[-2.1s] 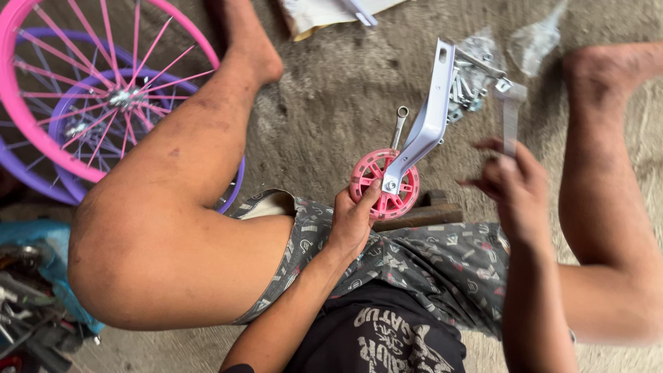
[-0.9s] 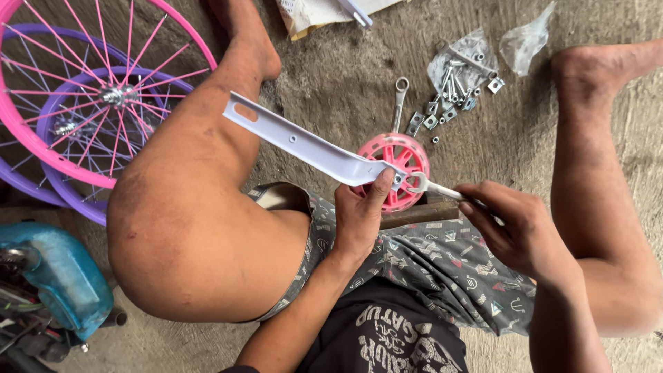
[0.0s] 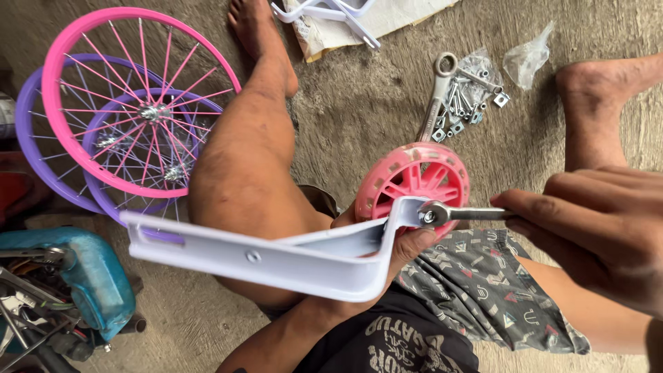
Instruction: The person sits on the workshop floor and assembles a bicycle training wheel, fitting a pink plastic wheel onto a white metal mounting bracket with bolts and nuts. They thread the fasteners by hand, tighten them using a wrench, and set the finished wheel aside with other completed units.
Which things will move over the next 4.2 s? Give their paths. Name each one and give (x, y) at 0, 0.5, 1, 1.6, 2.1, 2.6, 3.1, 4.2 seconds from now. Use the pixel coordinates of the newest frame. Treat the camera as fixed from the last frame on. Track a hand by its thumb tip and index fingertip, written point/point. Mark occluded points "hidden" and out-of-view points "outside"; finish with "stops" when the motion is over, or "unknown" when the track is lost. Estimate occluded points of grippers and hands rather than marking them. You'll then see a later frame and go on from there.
pink training wheel with white bracket: (402, 207) (385, 193) (393, 200) (395, 201) (399, 203) (417, 214) (418, 215) (417, 256)
silver combination wrench: (487, 213) (445, 198) (452, 205) (458, 202) (447, 217) (477, 218) (474, 221) (467, 256)
silver combination wrench: (436, 98) (415, 104) (412, 109) (418, 104) (443, 107) (429, 116) (421, 126) (475, 195)
left hand: (431, 238)/(431, 210) (403, 219)/(397, 203) (365, 181)/(388, 191) (366, 201)/(395, 177) (383, 211)/(402, 183) (416, 221)/(432, 186) (418, 220)/(435, 191) (418, 265)/(436, 238)
right hand: (511, 225)/(501, 196) (456, 206)/(445, 191) (474, 218)/(457, 194) (481, 216)/(475, 197) (464, 229)/(464, 224) (500, 232)/(503, 221) (498, 233)/(504, 231) (487, 262)/(496, 255)

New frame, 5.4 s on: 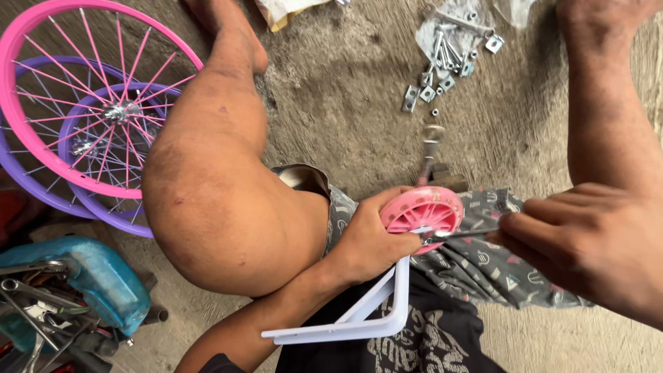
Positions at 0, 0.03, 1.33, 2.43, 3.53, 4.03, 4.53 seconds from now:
silver combination wrench: (474, 233) (478, 233) (469, 235) (477, 232) (572, 237) (461, 232) (474, 220)
silver combination wrench: (429, 157) (421, 159) (434, 159) (424, 156) (427, 151) (407, 144) (407, 148)
left hand: (420, 241)/(434, 203) (422, 241)/(433, 205) (419, 242)/(432, 200) (420, 240)/(433, 198) (431, 237)/(442, 202) (420, 235)/(441, 195) (411, 225)/(431, 200)
right hand: (499, 248)/(511, 231) (501, 249)/(515, 232) (491, 248)/(503, 230) (502, 246)/(524, 231) (552, 259)/(532, 238) (478, 249)/(465, 213) (453, 234)/(467, 213)

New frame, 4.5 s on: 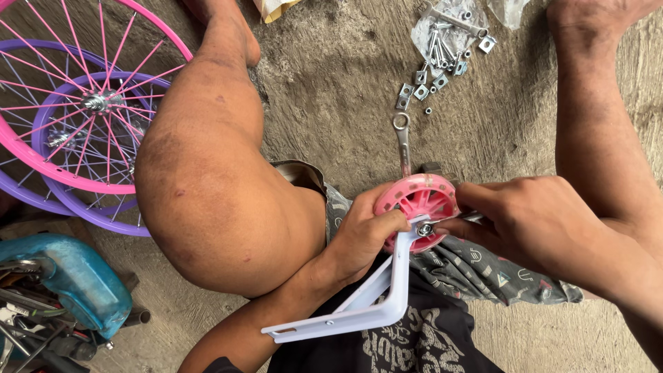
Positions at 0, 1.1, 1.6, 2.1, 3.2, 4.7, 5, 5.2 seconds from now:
pink training wheel with white bracket: (413, 224) (413, 225) (407, 211) (415, 214) (428, 234) (404, 210) (422, 214) (432, 225)
silver combination wrench: (468, 218) (460, 225) (432, 210) (457, 220) (460, 236) (421, 222) (467, 239) (473, 231)
silver combination wrench: (403, 145) (401, 145) (398, 132) (403, 138) (418, 158) (393, 133) (401, 139) (428, 145)
left hand: (406, 222)/(426, 197) (418, 200)/(426, 192) (408, 191)/(414, 177) (418, 196)/(424, 184) (438, 210)/(448, 199) (404, 190)/(403, 182) (423, 195)/(426, 184) (442, 202)/(443, 195)
right hand: (448, 232)/(462, 211) (462, 245)/(484, 222) (439, 217)/(459, 199) (455, 230)/(485, 230) (469, 247)/(485, 231) (420, 221)/(428, 218) (454, 242)/(471, 246) (477, 247)/(510, 240)

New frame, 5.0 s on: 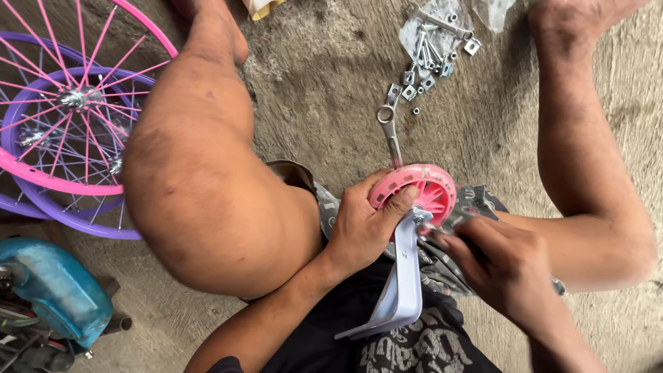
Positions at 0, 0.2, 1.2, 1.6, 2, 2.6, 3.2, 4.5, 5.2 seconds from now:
pink training wheel with white bracket: (412, 212) (423, 223) (416, 281) (415, 246) (411, 215) (422, 220) (412, 230) (423, 204) (406, 191)
silver combination wrench: (456, 236) (462, 228) (505, 215) (527, 183) (431, 223) (468, 247) (439, 228) (490, 238) (447, 189)
silver combination wrench: (392, 138) (418, 144) (455, 183) (451, 179) (419, 135) (411, 138) (424, 158) (385, 128) (354, 118)
left hand: (413, 194)/(416, 183) (432, 200)/(433, 194) (440, 238)/(428, 237) (431, 226)/(441, 214) (414, 195)/(418, 183) (428, 196)/(430, 188) (430, 209)/(430, 198) (421, 184)/(425, 178) (397, 171)/(401, 163)
right hand: (443, 240)/(460, 243) (466, 244)/(498, 236) (462, 256)/(474, 253) (454, 245)/(474, 239) (424, 227)/(444, 224) (471, 252)/(485, 246) (448, 234)/(471, 209) (482, 240)/(514, 228) (461, 197)/(498, 188)

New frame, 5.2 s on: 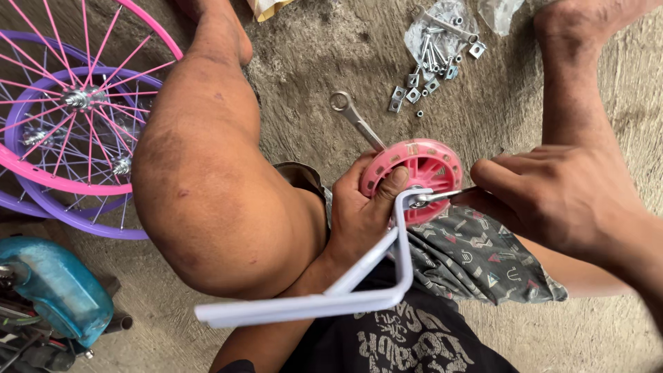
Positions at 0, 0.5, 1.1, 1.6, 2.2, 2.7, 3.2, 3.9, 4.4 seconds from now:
pink training wheel with white bracket: (410, 195) (401, 189) (421, 204) (406, 208) (431, 211) (423, 216) (418, 213) (434, 214) (417, 208)
silver combination wrench: (452, 194) (404, 209) (459, 215) (438, 204) (479, 234) (441, 212) (428, 230) (455, 218) (445, 214)
silver combination wrench: (358, 121) (331, 131) (385, 133) (390, 141) (403, 139) (410, 141) (410, 145) (429, 144) (413, 145)
left hand: (402, 175)/(406, 166) (391, 171)/(386, 151) (425, 185)/(421, 168) (409, 187)/(401, 169) (434, 191)/(432, 172) (433, 193)/(429, 173) (420, 197)/(412, 173) (444, 196)/(432, 173) (419, 191)/(415, 172)
right hand: (466, 202)/(503, 193) (405, 229)/(390, 234) (480, 237)/(495, 219) (449, 213)/(466, 206) (488, 238)/(506, 244) (478, 220)/(502, 198) (427, 236)/(430, 246) (498, 230)/(500, 203) (451, 224)/(461, 215)

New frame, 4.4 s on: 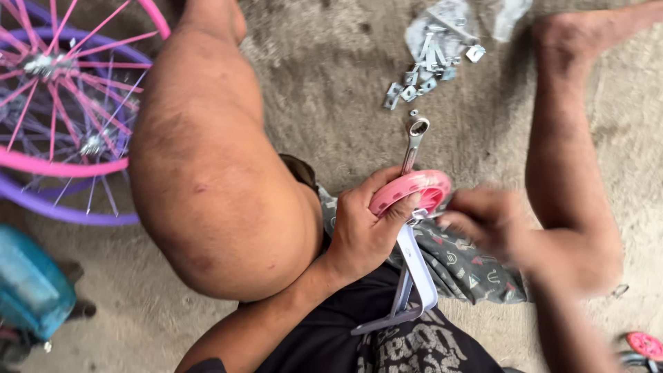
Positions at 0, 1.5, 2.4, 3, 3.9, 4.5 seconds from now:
pink training wheel with white bracket: (412, 210) (421, 214) (423, 217) (441, 226) (420, 216) (438, 227)
silver combination wrench: (435, 216) (418, 235) (433, 220) (446, 246) (444, 223) (488, 254)
silver combination wrench: (412, 146) (427, 157) (427, 163) (447, 168) (442, 166) (441, 164)
left hand: (416, 194)/(412, 174) (426, 204)/(419, 177) (437, 209)/(428, 187) (452, 217)/(445, 192) (433, 209)/(424, 186) (448, 216)/(439, 197)
right hand: (441, 226)/(449, 217) (416, 235)/(419, 251) (466, 234)/(489, 209) (454, 254)/(454, 264) (450, 230)/(472, 224) (496, 258)/(520, 279)

